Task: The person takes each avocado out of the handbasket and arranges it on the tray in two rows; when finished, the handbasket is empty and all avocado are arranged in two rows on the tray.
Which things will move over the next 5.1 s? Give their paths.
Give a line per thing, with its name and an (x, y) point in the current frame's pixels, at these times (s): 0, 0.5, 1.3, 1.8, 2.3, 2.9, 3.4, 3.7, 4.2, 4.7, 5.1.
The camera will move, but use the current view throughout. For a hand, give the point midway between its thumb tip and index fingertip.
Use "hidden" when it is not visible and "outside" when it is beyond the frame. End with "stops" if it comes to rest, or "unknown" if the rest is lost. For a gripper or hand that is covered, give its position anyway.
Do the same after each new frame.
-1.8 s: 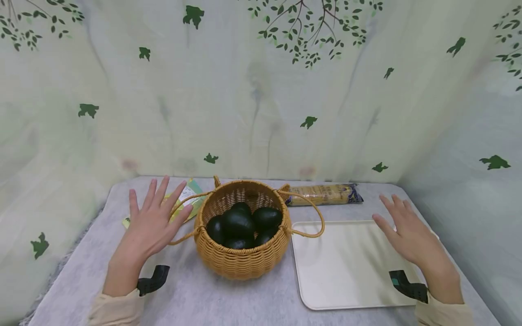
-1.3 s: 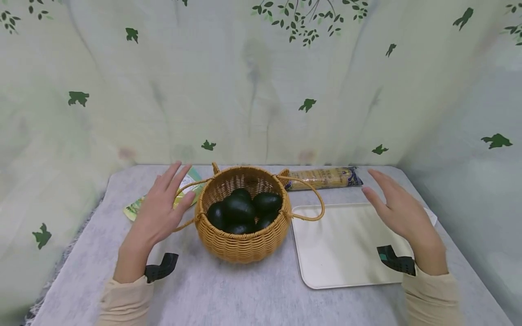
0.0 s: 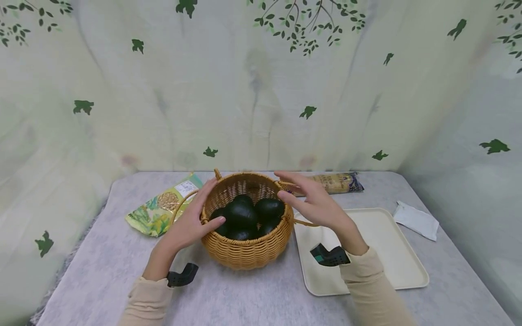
dark green avocado: (241, 216) (241, 216) (241, 216) (241, 216) (240, 215) (239, 217) (240, 214) (238, 210) (244, 208) (253, 206) (266, 205)
right hand: (269, 184) (246, 187) (227, 196) (226, 205) (225, 213) (225, 216) (225, 209) (226, 205) (234, 203) (246, 201) (260, 199)

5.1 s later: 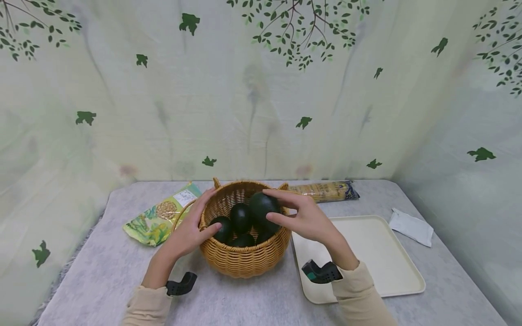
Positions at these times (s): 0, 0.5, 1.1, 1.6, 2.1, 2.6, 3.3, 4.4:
dark green avocado: (265, 210) (282, 211) (294, 211) (311, 209) (325, 206) (334, 208) (328, 219) (327, 225)
right hand: (259, 205) (278, 205) (290, 205) (304, 201) (319, 200) (326, 201) (319, 211) (318, 214)

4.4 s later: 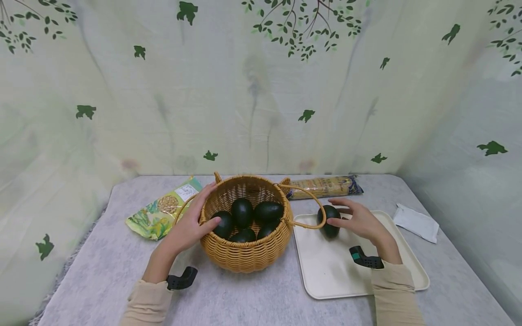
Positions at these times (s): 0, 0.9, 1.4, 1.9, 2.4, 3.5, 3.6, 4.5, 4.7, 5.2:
right hand: (320, 210) (316, 181) (291, 174) (276, 178) (256, 177) (221, 190) (219, 192) (221, 200) (223, 201) (226, 205)

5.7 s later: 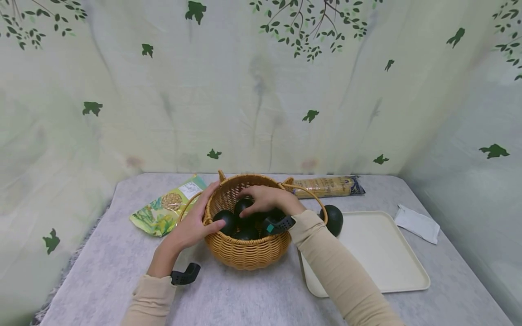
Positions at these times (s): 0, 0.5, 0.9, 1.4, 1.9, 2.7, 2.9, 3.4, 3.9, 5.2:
dark green avocado: (245, 210) (245, 213) (246, 215) (246, 215) (246, 216) (244, 208) (244, 208) (249, 208) (251, 204) (267, 199)
right hand: (231, 205) (230, 206) (233, 210) (233, 213) (233, 215) (230, 205) (231, 204) (235, 203) (239, 198) (256, 191)

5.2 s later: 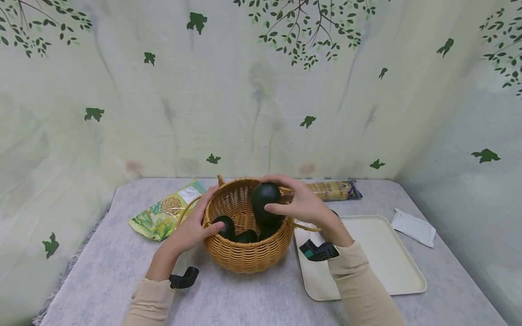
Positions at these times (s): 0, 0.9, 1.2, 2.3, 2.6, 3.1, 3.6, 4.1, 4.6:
dark green avocado: (266, 202) (283, 199) (291, 200) (320, 207) (327, 205) (343, 205) (351, 208) (354, 214) (353, 220)
right hand: (255, 194) (275, 191) (282, 191) (312, 197) (318, 196) (334, 194) (342, 197) (343, 202) (341, 207)

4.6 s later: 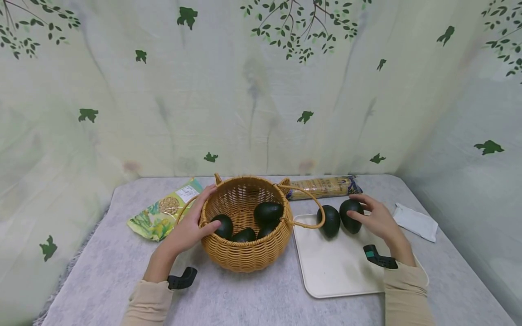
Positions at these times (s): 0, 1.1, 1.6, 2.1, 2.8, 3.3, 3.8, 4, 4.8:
right hand: (340, 203) (336, 205) (339, 203) (338, 195) (315, 183) (297, 180) (278, 179) (268, 179) (239, 184)

